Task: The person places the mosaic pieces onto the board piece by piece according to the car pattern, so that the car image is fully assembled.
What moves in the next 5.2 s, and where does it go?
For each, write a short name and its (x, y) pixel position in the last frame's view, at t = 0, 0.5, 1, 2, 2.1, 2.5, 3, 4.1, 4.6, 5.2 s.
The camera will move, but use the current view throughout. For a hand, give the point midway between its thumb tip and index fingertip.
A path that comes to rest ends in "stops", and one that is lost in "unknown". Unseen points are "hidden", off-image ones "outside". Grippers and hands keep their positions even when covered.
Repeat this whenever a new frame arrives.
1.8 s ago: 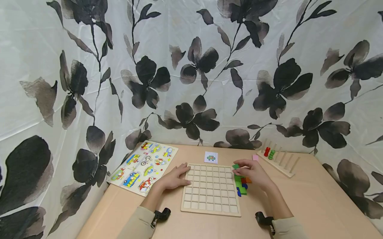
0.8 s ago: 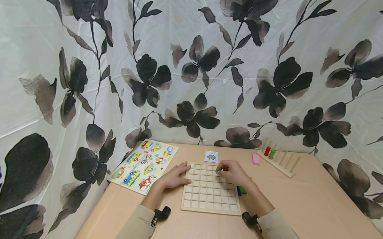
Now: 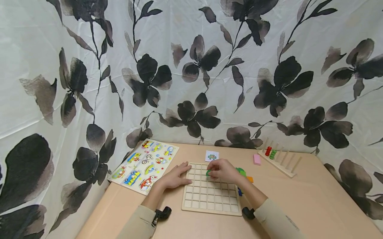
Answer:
light green square piece: (243, 173) (243, 173) (243, 173) (243, 173) (243, 173) (243, 173) (243, 173) (243, 172) (243, 172) (240, 162)
right hand: (207, 175) (203, 176) (203, 179) (212, 167) (216, 165) (231, 160) (240, 163) (242, 173) (243, 173) (239, 163)

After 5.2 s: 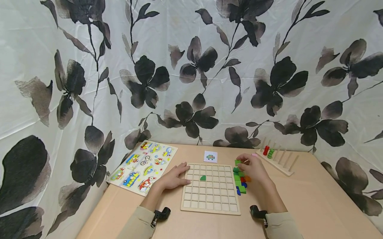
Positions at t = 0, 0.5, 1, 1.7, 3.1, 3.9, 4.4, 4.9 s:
light green square piece: (238, 163) (225, 164) (214, 166) (210, 175) (209, 179) stops
right hand: (237, 164) (224, 165) (212, 168) (208, 177) (208, 180) (216, 169) (232, 162) (236, 166)

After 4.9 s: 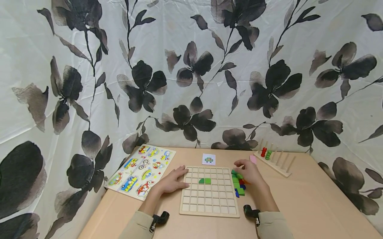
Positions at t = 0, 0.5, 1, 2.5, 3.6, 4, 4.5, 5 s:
dark green quarter-circle piece: (234, 173) (234, 171) (234, 172) (221, 168) (213, 178) stops
right hand: (234, 167) (232, 172) (232, 173) (219, 167) (212, 180) stops

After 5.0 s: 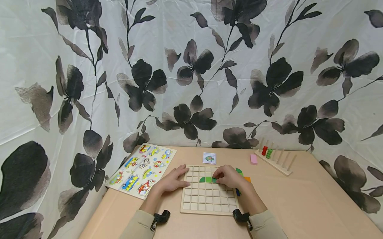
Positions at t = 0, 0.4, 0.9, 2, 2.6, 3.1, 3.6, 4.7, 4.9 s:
right hand: (213, 181) (215, 174) (225, 167) (236, 171) stops

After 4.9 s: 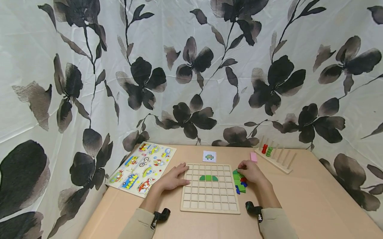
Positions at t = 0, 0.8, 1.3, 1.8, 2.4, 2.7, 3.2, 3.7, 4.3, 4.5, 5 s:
dark green quarter-circle piece: (238, 170) (238, 169) (225, 160) (206, 168) (198, 179) (196, 183) stops
right hand: (238, 171) (238, 170) (225, 161) (205, 168) (196, 179) (195, 182) (194, 183) (194, 183) (195, 183) (196, 180) (215, 171)

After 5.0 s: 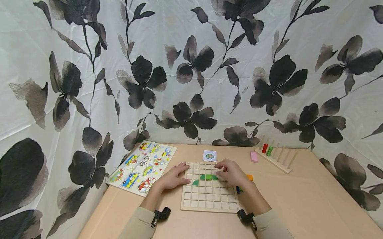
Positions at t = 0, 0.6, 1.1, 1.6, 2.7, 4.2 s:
light green square piece: (237, 177) (237, 177) (237, 177) (237, 176) (232, 170) (206, 172)
right hand: (215, 171) (228, 166) (235, 171) (235, 176) (232, 169) (205, 174)

